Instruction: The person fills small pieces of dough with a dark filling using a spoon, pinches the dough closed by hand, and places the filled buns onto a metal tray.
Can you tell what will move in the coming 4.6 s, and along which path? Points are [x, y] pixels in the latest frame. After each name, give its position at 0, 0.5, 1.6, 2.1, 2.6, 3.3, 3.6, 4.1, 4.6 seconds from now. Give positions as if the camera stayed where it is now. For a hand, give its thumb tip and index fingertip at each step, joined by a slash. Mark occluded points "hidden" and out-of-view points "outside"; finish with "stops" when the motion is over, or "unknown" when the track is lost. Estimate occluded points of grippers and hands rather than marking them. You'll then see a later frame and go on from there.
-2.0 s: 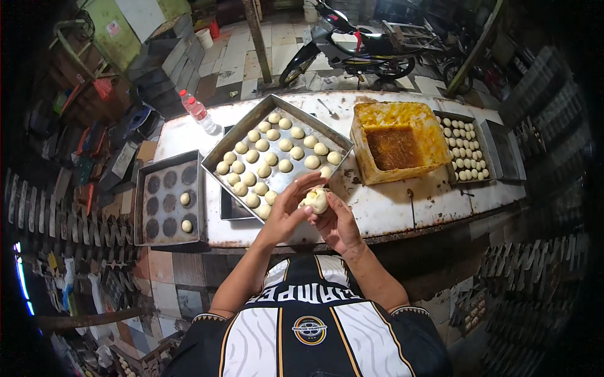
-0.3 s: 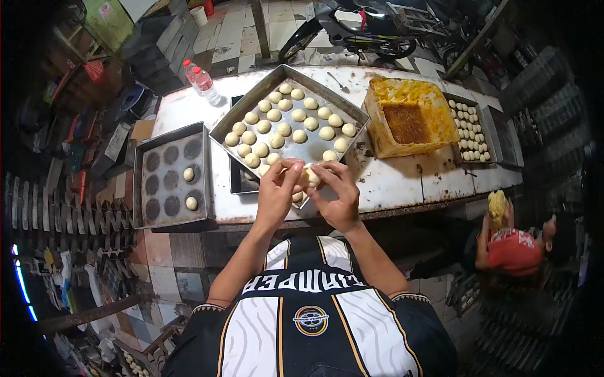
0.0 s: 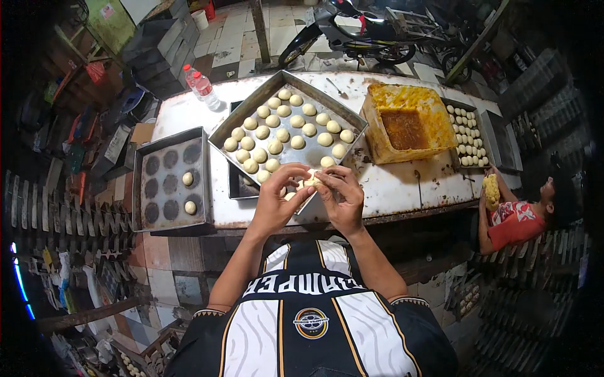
pale dough ball: [311, 180] [322, 178] [359, 188] hidden hidden hidden [172, 185] [167, 185] [167, 185]
pale dough ball: hidden hidden hidden hidden hidden [193, 254] [176, 290] [185, 242] [231, 198]
left hand: [312, 188]/[309, 174] [316, 183]/[307, 159] [335, 165]/[350, 160] [324, 149]/[313, 150] [321, 146]/[316, 143] [195, 254]/[188, 248] [175, 285]/[171, 282] [189, 238]/[188, 235] [241, 196]/[243, 188]
right hand: [317, 185]/[319, 171] [327, 184]/[326, 178] [372, 184]/[371, 176] [372, 206]/[373, 199] [387, 195]/[389, 191] [203, 175]/[200, 167] [171, 187]/[163, 175] [223, 187]/[222, 184] [477, 143]/[507, 147]

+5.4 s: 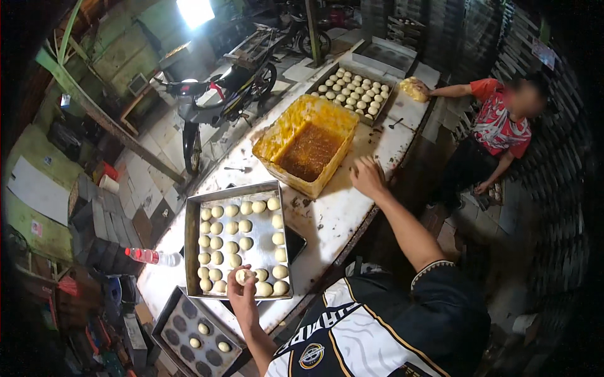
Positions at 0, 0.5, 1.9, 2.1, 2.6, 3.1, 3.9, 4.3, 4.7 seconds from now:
pale dough ball: [243, 276] [260, 269] [281, 243] [305, 192] [307, 175] [289, 213] [292, 267] [268, 289] [297, 273]
metal spoon: hidden hidden [308, 159] [302, 156] [319, 156] [342, 189] [355, 190] stops
left hand: [248, 274]/[244, 266] [261, 252]/[256, 248] [287, 224]/[277, 223] [310, 177]/[305, 179] [280, 166]/[303, 163] [263, 209]/[284, 195] [281, 288]/[274, 269] [264, 311]/[254, 294] [297, 275]/[294, 261]
right hand: [356, 164]/[359, 157] [370, 167]/[369, 164] [318, 152]/[314, 152] [314, 155]/[311, 154] [337, 154]/[325, 147] [356, 195]/[347, 188] [290, 276]/[285, 265] [277, 331]/[263, 316] [294, 270]/[282, 257]

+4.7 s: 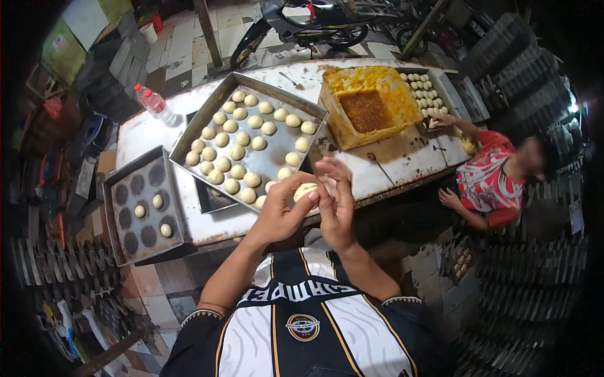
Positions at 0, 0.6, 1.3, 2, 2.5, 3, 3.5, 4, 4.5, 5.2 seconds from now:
pale dough ball: [306, 194] hidden hidden hidden [147, 238] stops
pale dough ball: hidden hidden [274, 168] [178, 293] [161, 288] [251, 214] [305, 173] [323, 166] [317, 171] [307, 170]
metal spoon: [380, 167] [380, 167] [380, 167] hidden hidden hidden [371, 170] [370, 142] [369, 112] [362, 119]
left hand: [317, 193]/[320, 179] [297, 145]/[288, 147] [272, 166]/[264, 163] [176, 288]/[174, 286] [164, 279]/[164, 275] [260, 217]/[261, 206] [310, 168]/[305, 162] [328, 165]/[323, 157] [325, 171]/[317, 161] [315, 165]/[308, 161]
right hand: [320, 186]/[317, 167] [344, 187]/[346, 182] [359, 186]/[361, 184] [133, 232]/[125, 226] [199, 202]/[199, 202] [353, 176]/[354, 171] [376, 179]/[380, 176] [428, 123]/[423, 118] [377, 112]/[373, 111] [371, 118]/[370, 115]

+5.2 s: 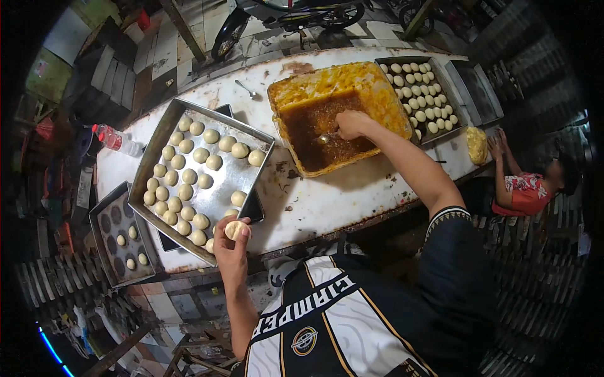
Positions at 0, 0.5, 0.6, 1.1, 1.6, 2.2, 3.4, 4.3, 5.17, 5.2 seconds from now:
pale dough ball: [236, 230] [306, 171] [331, 163] [317, 150] [270, 174] [237, 248] [220, 280] [219, 263] hidden hidden
metal spoon: [330, 135] [330, 128] [327, 124] [338, 155] [342, 187] [360, 187] stops
left hand: [243, 225]/[240, 215] [316, 166]/[313, 160] [338, 155]/[338, 153] [283, 125]/[325, 139] [233, 166]/[273, 158] [245, 266]/[236, 229] [221, 306]/[207, 277] [191, 276]/[198, 237] [217, 229]/[236, 219] [212, 228]/[231, 219]
right hand: [343, 131]/[344, 125] [348, 135]/[344, 128] [349, 136]/[345, 126] [363, 168]/[356, 153] [357, 201]/[351, 188] [261, 276]/[264, 223] [216, 304]/[217, 286] [216, 282]/[215, 259] [327, 203]/[331, 196] [323, 204]/[327, 197]

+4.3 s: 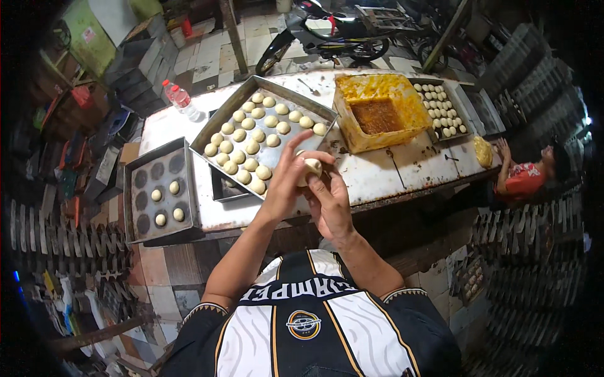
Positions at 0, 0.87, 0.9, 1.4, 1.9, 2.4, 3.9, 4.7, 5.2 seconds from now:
pale dough ball: [311, 168] hidden hidden hidden hidden hidden [141, 227] stops
pale dough ball: hidden hidden hidden hidden [265, 154] [188, 265] [279, 198] [317, 168] [296, 182]
metal spoon: [395, 166] [395, 166] [395, 166] [395, 166] [395, 166] hidden [395, 166] [379, 121] [376, 125]
left hand: [301, 155]/[309, 132] [292, 166]/[304, 168] [286, 168]/[299, 169] [279, 144]/[274, 144] [265, 152]/[261, 150] [190, 257]/[188, 253] [282, 194]/[284, 190] [323, 163]/[318, 161] [296, 176]/[294, 174]
right hand: [314, 173]/[314, 157] [366, 185]/[370, 179] [363, 186]/[366, 181] [367, 192]/[366, 187] [381, 185]/[383, 187] [150, 174]/[150, 172] [393, 176]/[401, 174] [385, 120]/[383, 121] [378, 121]/[378, 121]

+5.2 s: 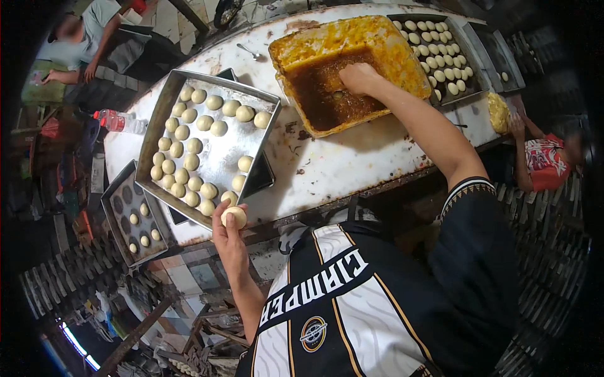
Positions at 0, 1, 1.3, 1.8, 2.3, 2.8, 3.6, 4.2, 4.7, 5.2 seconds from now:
pale dough ball: [233, 218] [355, 114] [329, 93] [281, 111] [253, 152] [194, 277] [158, 304] [175, 287] [175, 277] [168, 280]
metal spoon: [343, 90] [360, 61] [351, 100] [343, 125] [368, 147] [363, 176] stops
left hand: [230, 214]/[231, 205] [361, 110]/[363, 104] [299, 75]/[328, 79] [236, 96]/[288, 96] [273, 167]/[250, 129] [194, 295]/[180, 257] [162, 302]/[143, 292] [180, 292]/[163, 270] [174, 281]/[165, 281] [168, 281]/[138, 261]
right hand: [347, 81]/[348, 80] [376, 82]/[376, 69] [391, 102]/[390, 84] [369, 140]/[362, 128] [354, 163]/[363, 142] [205, 280]/[195, 252] [165, 306]/[145, 301] [180, 284]/[171, 285] [178, 279]/[171, 260] [178, 277]/[164, 275]

